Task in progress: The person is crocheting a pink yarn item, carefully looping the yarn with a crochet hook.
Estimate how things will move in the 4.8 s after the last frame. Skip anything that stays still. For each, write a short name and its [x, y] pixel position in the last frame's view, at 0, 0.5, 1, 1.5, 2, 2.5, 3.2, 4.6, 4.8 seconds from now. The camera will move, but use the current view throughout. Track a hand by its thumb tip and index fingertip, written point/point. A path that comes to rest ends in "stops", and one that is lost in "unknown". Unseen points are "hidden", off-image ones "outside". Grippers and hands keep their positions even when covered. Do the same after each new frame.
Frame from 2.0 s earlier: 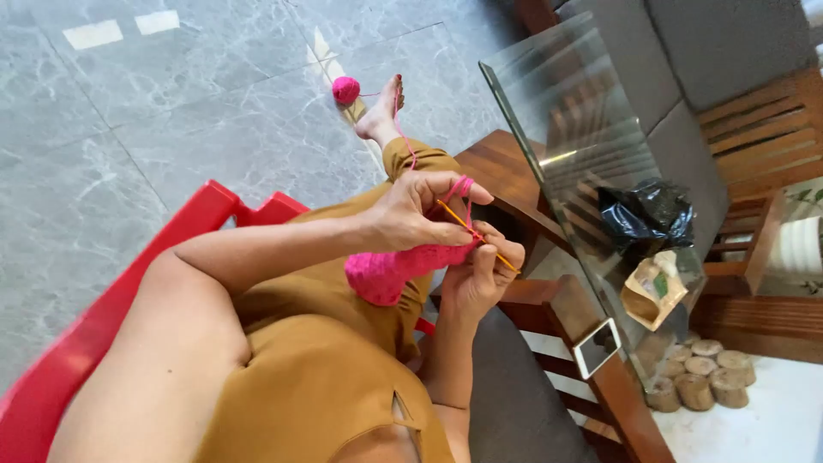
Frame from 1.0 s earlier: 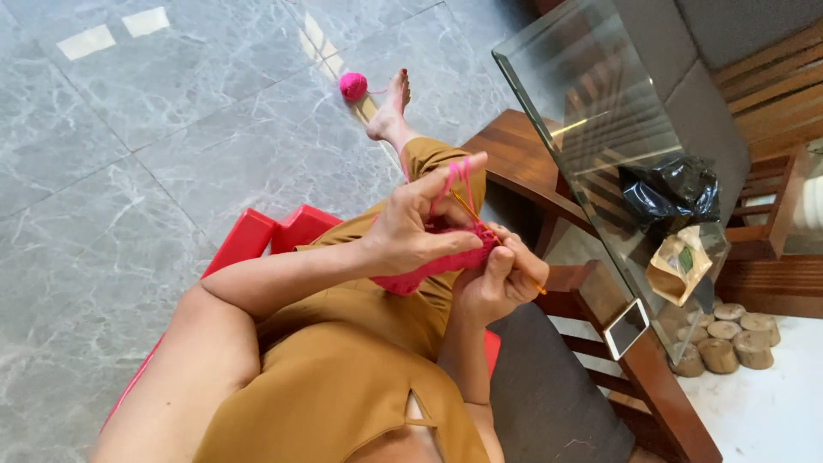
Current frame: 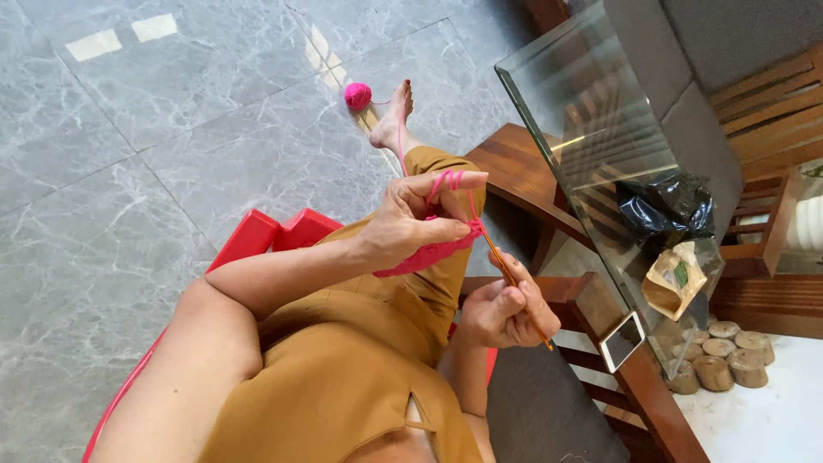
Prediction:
pink crocheted piece: [427, 255] [420, 254] [418, 263] [408, 273] [420, 277] [460, 302] [443, 281] [455, 299] [454, 299]
orange crochet hook: [508, 274] [528, 295] [544, 287] [543, 282] [494, 248] [532, 266] [519, 248] [530, 271] [531, 265]
left hand: [471, 231]/[481, 174] [480, 251]/[503, 187] [460, 264]/[496, 230] [456, 255]/[486, 224] [486, 254]/[496, 195] [467, 232]/[484, 146] [489, 262]/[493, 163] [461, 216]/[438, 212] [459, 259]/[500, 225]
right hand: [520, 297]/[524, 294] [528, 307]/[537, 301] [554, 294]/[551, 288] [554, 285]/[552, 284] [513, 252]/[507, 250] [558, 266]/[547, 267] [540, 256]/[533, 250] [556, 273]/[539, 272] [562, 268]/[544, 267]

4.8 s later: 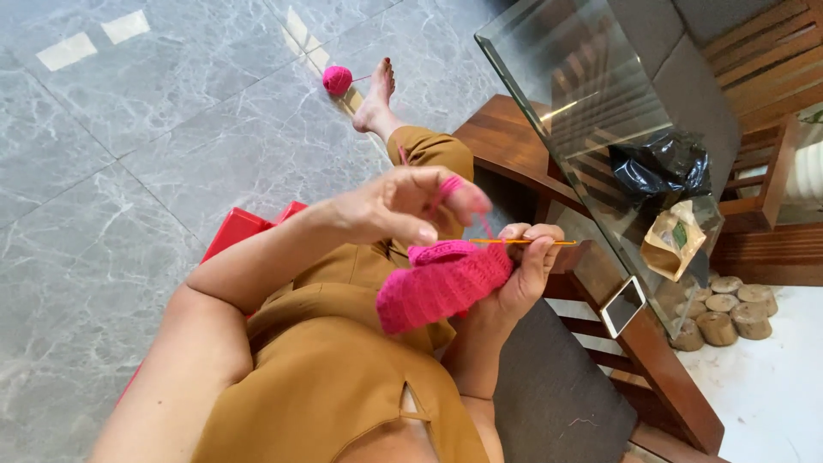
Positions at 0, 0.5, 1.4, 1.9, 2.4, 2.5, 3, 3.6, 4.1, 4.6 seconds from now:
pink crocheted piece: [444, 283] [439, 265] [425, 261] [426, 263] [428, 263] [428, 263] [422, 254] [423, 251] [425, 254] [415, 255]
orange crochet hook: [519, 242] [526, 243] [512, 235] [538, 246] [535, 243] [538, 244] [545, 256] [533, 278] [496, 302] [468, 274]
left hand: [437, 244]/[479, 204] [469, 244]/[480, 168] [470, 246]/[488, 191] [462, 252]/[492, 211] [464, 248]/[488, 217] [464, 249]/[489, 218] [459, 244]/[488, 217] [453, 234]/[486, 213] [454, 232]/[482, 207] [467, 229]/[473, 191]
right hand: [551, 242]/[533, 242] [552, 254]/[541, 249] [543, 244]/[527, 237] [561, 251]/[546, 245] [566, 243]/[547, 239] [566, 244]/[548, 242] [563, 260]/[553, 258] [543, 282]/[532, 274] [469, 295]/[481, 279] [455, 277]/[468, 270]

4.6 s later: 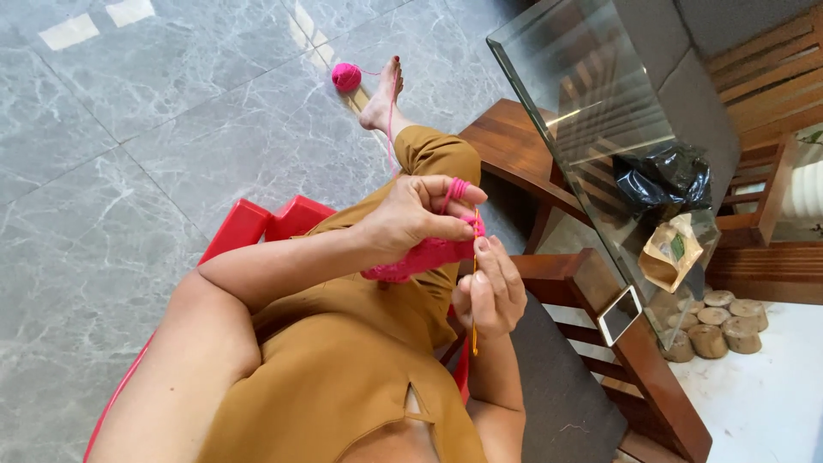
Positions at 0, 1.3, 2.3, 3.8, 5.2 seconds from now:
pink crocheted piece: [422, 257] [432, 276] [427, 267] [427, 268] [430, 276]
orange crochet hook: [476, 279] [492, 280] [532, 287] [505, 273] [541, 274]
left hand: [475, 233]/[482, 196] [480, 272]/[487, 171] [463, 247]/[501, 183] [474, 266]/[492, 172] [463, 258]/[494, 244]
right hand: [462, 281]/[476, 275] [483, 263]/[498, 283] [555, 307]/[546, 295] [508, 291]/[512, 280] [560, 278]/[549, 272]

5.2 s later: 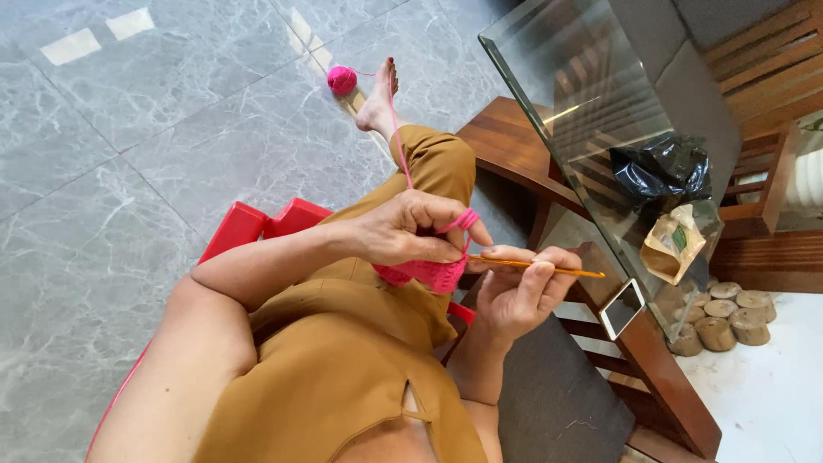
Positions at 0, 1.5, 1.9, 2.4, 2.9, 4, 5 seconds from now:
pink crocheted piece: [424, 270] [429, 263] [424, 259] [423, 260] [413, 266] [447, 249] [470, 307]
orange crochet hook: [536, 266] [486, 256] [516, 287] [510, 299] [534, 288] [503, 249] [585, 314]
left hand: [457, 251]/[486, 237] [475, 248]/[480, 168] [473, 242]/[487, 179] [462, 238]/[481, 202] [453, 253]/[479, 220] [484, 256]/[488, 159] [540, 288]/[551, 179]
right hand: [555, 269]/[544, 263] [484, 249]/[478, 256] [520, 285]/[520, 284] [512, 305]/[515, 299] [540, 287]/[540, 286] [509, 257]/[513, 256] [593, 322]/[594, 313]

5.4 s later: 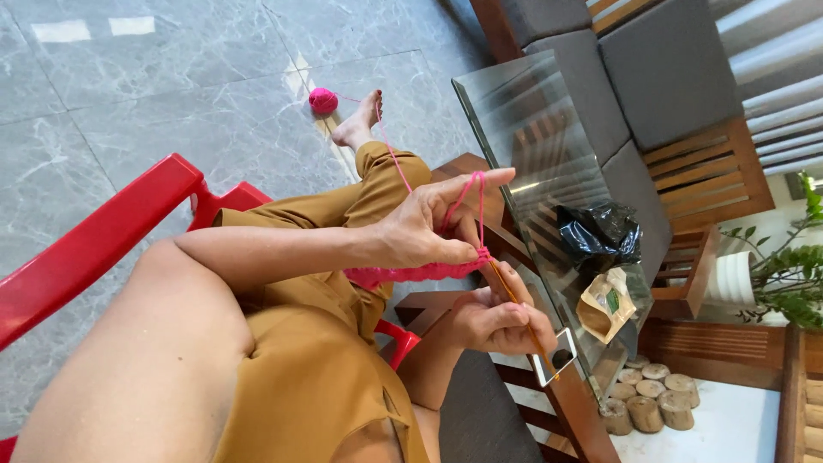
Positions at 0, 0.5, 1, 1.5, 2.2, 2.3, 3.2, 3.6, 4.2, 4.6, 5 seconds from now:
pink crocheted piece: [414, 271] [407, 285] [400, 276] [433, 270] [421, 268] [415, 266] [409, 264] [402, 277] [416, 286] [410, 272] [401, 282]
orange crochet hook: [522, 315] [529, 323] [538, 318] [518, 256] [506, 259] [498, 261] [531, 296] [530, 286] [516, 283] [537, 311] [533, 293]
left hand: [477, 259]/[512, 170] [470, 254]/[514, 220] [464, 281]/[506, 249] [477, 277]/[506, 195] [492, 252]/[512, 195] [487, 249]/[502, 183] [476, 260]/[514, 203] [470, 268]/[507, 223] [486, 268]/[507, 218] [475, 264]/[504, 225] [469, 261]/[494, 240]
right hand: [531, 327]/[530, 317] [535, 332]/[535, 322] [551, 330]/[546, 318] [532, 265]/[526, 264] [515, 261]/[514, 265] [500, 260]/[505, 268] [544, 310]/[545, 304] [549, 296]/[544, 289] [532, 299]/[537, 291] [545, 320]/[547, 317] [551, 300]/[549, 293]

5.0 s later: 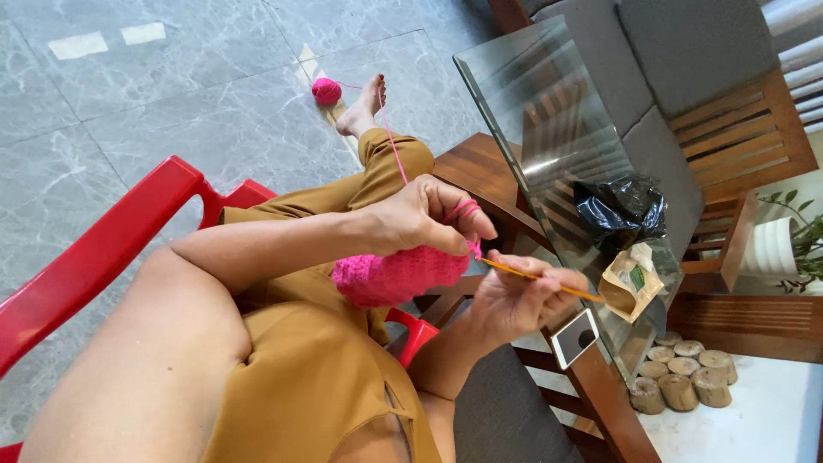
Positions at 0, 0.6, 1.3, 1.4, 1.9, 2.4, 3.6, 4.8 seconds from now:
pink crocheted piece: [399, 275] [441, 275] [444, 256] [443, 257] [435, 260] [422, 262] [401, 271] [445, 233]
orange crochet hook: [540, 279] [537, 241] [532, 240] [533, 239] [527, 246] [501, 262] [538, 258] [510, 230]
left hand: [468, 250]/[493, 227] [478, 211]/[487, 202] [486, 193]/[474, 168] [468, 189]/[437, 183] [501, 246]/[513, 136] [490, 242]/[508, 169] [473, 242]/[510, 201] [465, 211]/[506, 154]
right hand: [559, 286]/[557, 279] [560, 251]/[547, 244] [552, 245]/[545, 239] [554, 249]/[546, 243] [541, 250]/[534, 247] [506, 248]/[518, 239] [561, 266]/[552, 259] [520, 233]/[516, 234]

